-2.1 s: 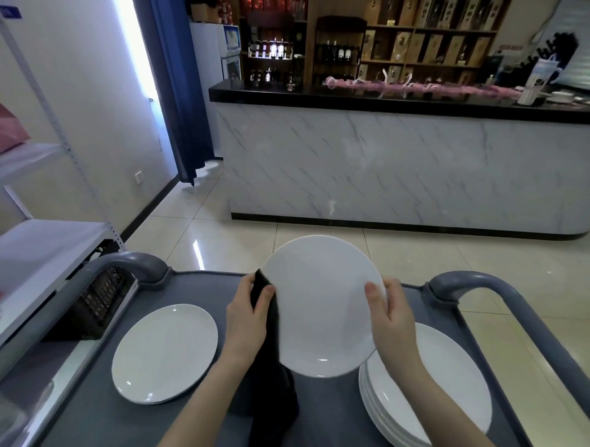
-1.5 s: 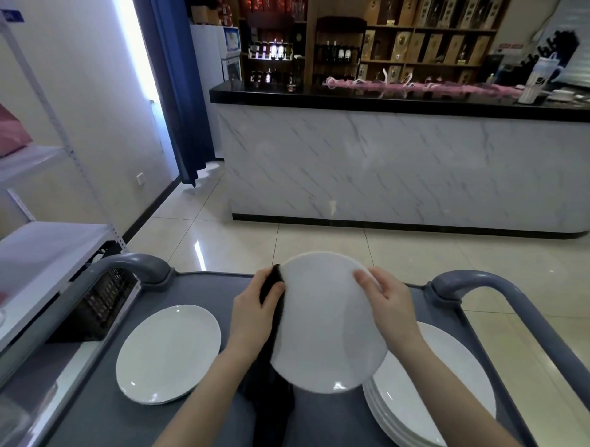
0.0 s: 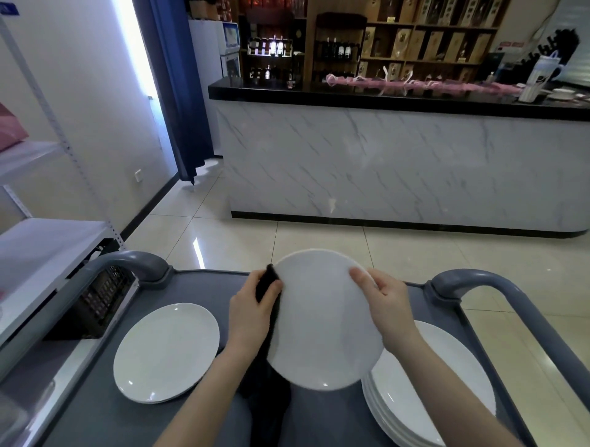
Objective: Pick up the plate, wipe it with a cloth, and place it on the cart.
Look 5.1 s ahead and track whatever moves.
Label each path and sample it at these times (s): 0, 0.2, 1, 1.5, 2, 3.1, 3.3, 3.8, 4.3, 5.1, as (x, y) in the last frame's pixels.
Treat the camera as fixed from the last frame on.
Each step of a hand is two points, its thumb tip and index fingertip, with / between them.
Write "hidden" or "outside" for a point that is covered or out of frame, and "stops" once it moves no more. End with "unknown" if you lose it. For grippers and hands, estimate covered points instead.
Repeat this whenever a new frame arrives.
white round plate: (324, 320) (321, 305) (327, 300) (328, 344) (329, 311) (310, 298) (316, 297) (329, 293) (342, 307) (351, 293)
purple and black cloth: (265, 378) (269, 379) (271, 373) (261, 386) (268, 377) (270, 377) (270, 378) (268, 360) (265, 350) (279, 340)
left hand: (279, 281)/(279, 277) (274, 286)/(269, 279) (277, 288)/(270, 272) (292, 287)/(299, 272) (283, 285)/(276, 263) (260, 293)/(260, 287) (262, 291)/(263, 285) (255, 273)/(248, 264) (326, 301)/(330, 279) (350, 344)/(346, 304)
right hand: (352, 268)/(372, 295) (367, 275)/(366, 305) (377, 278)/(370, 302) (338, 283)/(342, 298) (369, 283)/(361, 298) (319, 345)/(321, 302) (342, 351)/(313, 327) (342, 317)/(333, 306) (344, 309)/(336, 303) (376, 294)/(364, 290)

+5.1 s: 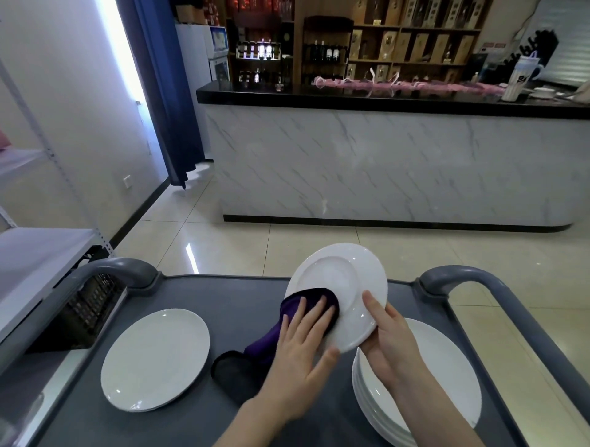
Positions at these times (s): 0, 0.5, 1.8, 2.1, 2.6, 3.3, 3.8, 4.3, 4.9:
white round plate: (337, 293) (333, 318) (320, 298) (310, 322) (303, 306) (211, 365) (151, 360) (149, 354) (156, 356)
purple and black cloth: (267, 343) (259, 355) (268, 345) (257, 334) (266, 390) (262, 378) stops
left hand: (336, 343)/(332, 304) (329, 318)/(318, 278) (327, 344)/(328, 306) (299, 310)/(301, 281) (263, 336)/(273, 331) (161, 385)/(146, 358) (91, 392)/(82, 362) (97, 372)/(102, 345) (106, 370)/(102, 347)
right hand: (362, 293)/(351, 290) (350, 310)/(337, 305) (341, 305)/(330, 300) (317, 319)/(310, 314) (312, 314)/(309, 321) (217, 437)/(199, 394) (200, 358)/(203, 324) (194, 357)/(197, 329) (199, 360)/(207, 333)

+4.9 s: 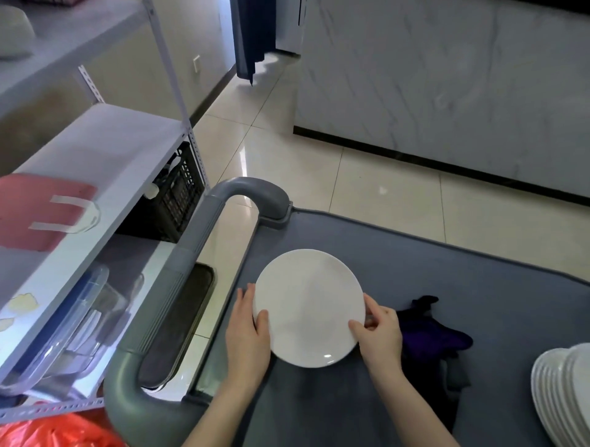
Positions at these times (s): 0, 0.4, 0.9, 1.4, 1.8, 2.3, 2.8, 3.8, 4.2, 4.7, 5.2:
white round plate: (583, 387) (583, 387) (583, 387) (583, 387) (570, 395) (552, 370) (511, 352) (515, 335) (521, 333) (560, 333) (543, 353)
purple and black cloth: (431, 355) (431, 355) (431, 355) (431, 355) (431, 355) (431, 355) (441, 375) (525, 369) (521, 361) (540, 384) (530, 340)
left hand: (260, 311)/(250, 283) (269, 304)/(265, 279) (493, 340)/(510, 343) outside outside (567, 394)/(572, 370) (470, 361)/(450, 332) outside outside outside (586, 350)/outside
right hand: (354, 324)/(359, 294) (371, 312)/(374, 291) outside outside outside outside outside outside outside outside outside

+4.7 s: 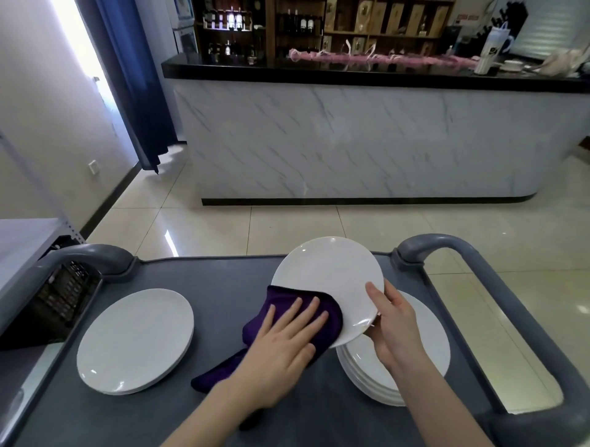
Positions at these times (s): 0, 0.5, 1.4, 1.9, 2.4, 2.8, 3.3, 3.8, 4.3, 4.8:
white round plate: (327, 289) (315, 308) (311, 317) (308, 295) (317, 339) (332, 350) (314, 311) (310, 298) (309, 345) (310, 319)
purple and black cloth: (272, 323) (278, 297) (277, 299) (266, 322) (260, 363) (257, 373) (247, 368) (251, 370) (231, 374) (242, 376)
left hand: (311, 341)/(327, 309) (305, 289)/(311, 259) (294, 291)/(294, 258) (322, 326)/(332, 289) (286, 289)/(286, 270) (302, 297)/(311, 279) (266, 279)/(266, 278) (257, 274)/(261, 275) (282, 284)/(284, 288) (260, 281)/(259, 278)
right hand: (366, 284)/(360, 273) (351, 295)/(343, 284) (345, 301)/(336, 289) (343, 292)/(335, 281) (338, 307)/(324, 287) (323, 293)/(318, 296) (347, 270)/(339, 263) (350, 262)/(343, 257) (309, 277)/(313, 292) (337, 266)/(334, 285)

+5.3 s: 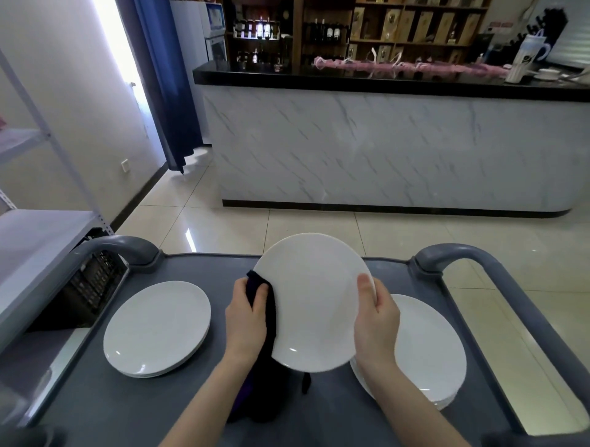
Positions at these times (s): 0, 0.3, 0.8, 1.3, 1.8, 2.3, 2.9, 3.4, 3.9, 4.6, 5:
white round plate: (313, 302) (316, 331) (312, 299) (320, 323) (315, 333) (314, 293) (312, 290) (309, 336) (310, 294) (305, 283) (313, 323)
purple and black cloth: (263, 369) (242, 377) (263, 367) (255, 370) (243, 377) (271, 367) (267, 365) (240, 381) (254, 369) (252, 362) (246, 374)
left hand: (262, 284)/(262, 282) (274, 280)/(276, 280) (260, 283)/(258, 280) (276, 276)/(277, 270) (285, 281)/(287, 276) (266, 291)/(260, 284) (264, 281)/(259, 276) (276, 284)/(278, 279) (261, 276)/(254, 270) (258, 273)/(256, 264) (268, 278)/(270, 271)
right hand: (364, 276)/(350, 295) (329, 273)/(327, 269) (364, 269)/(351, 280) (346, 266)/(337, 272) (327, 274)/(326, 269) (368, 266)/(353, 275) (368, 263)/(354, 269) (316, 274)/(324, 290) (351, 266)/(342, 277) (350, 252)/(350, 263) (328, 260)/(335, 281)

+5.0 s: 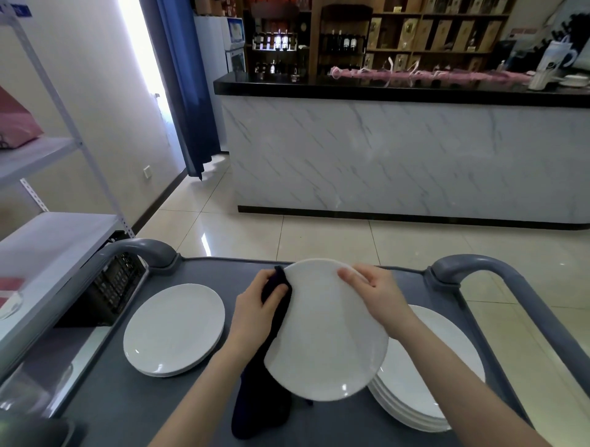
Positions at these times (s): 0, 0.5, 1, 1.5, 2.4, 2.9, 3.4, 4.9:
white round plate: (325, 330) (328, 328) (321, 302) (310, 285) (313, 287) (336, 278) (340, 296) (336, 272)
purple and black cloth: (258, 378) (259, 377) (275, 371) (267, 367) (265, 347) (290, 309) (288, 303) (291, 304)
left hand: (282, 284)/(284, 277) (289, 286)/(287, 272) (278, 294)/(259, 271) (265, 291)/(255, 264) (245, 275)/(242, 259) (339, 304)/(340, 263) (337, 276)/(334, 245) (345, 296)/(352, 258)
right hand: (341, 268)/(349, 289) (344, 269)/(345, 286) (372, 283)/(356, 296) (347, 290)/(358, 267) (326, 310)/(316, 297) (353, 285)/(338, 278) (362, 290)/(348, 279) (365, 278)/(350, 268)

